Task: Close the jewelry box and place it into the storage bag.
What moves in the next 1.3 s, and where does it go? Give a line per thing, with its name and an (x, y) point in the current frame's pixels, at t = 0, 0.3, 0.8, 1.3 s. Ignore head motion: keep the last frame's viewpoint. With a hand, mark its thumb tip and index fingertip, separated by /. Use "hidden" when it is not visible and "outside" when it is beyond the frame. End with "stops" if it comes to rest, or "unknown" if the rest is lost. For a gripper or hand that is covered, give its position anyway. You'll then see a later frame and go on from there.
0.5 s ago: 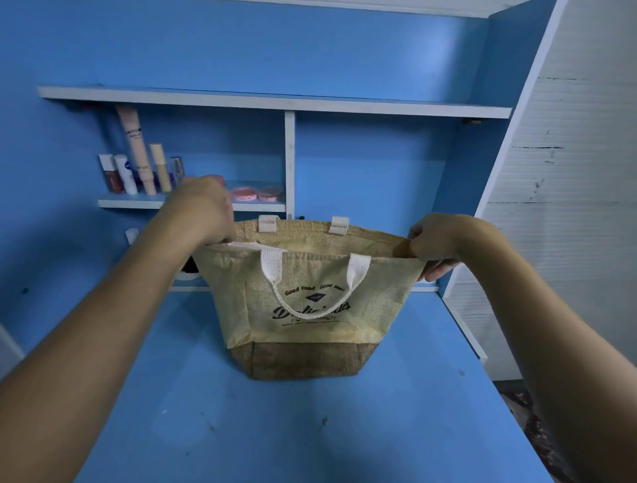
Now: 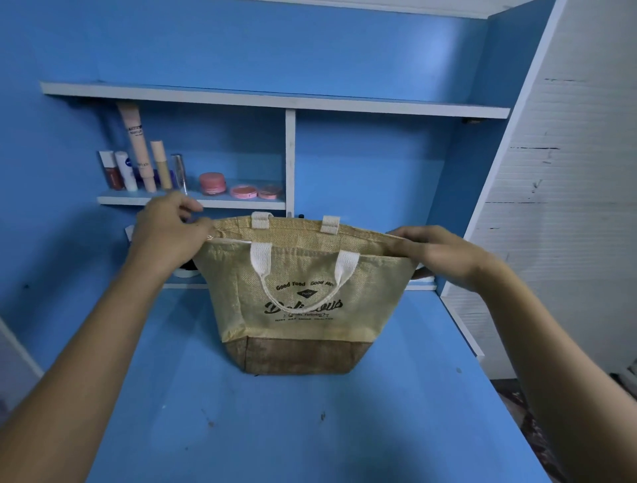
beige tote bag with white handles: (301, 296) (301, 297) (392, 311) (453, 334)
left hand: (208, 217)/(204, 209) (202, 226)/(210, 241) (311, 205)/(330, 228) (390, 211)/(419, 237)
right hand: (383, 244)/(378, 250) (391, 273)/(380, 259) (478, 336)/(479, 289) (525, 398)/(552, 332)

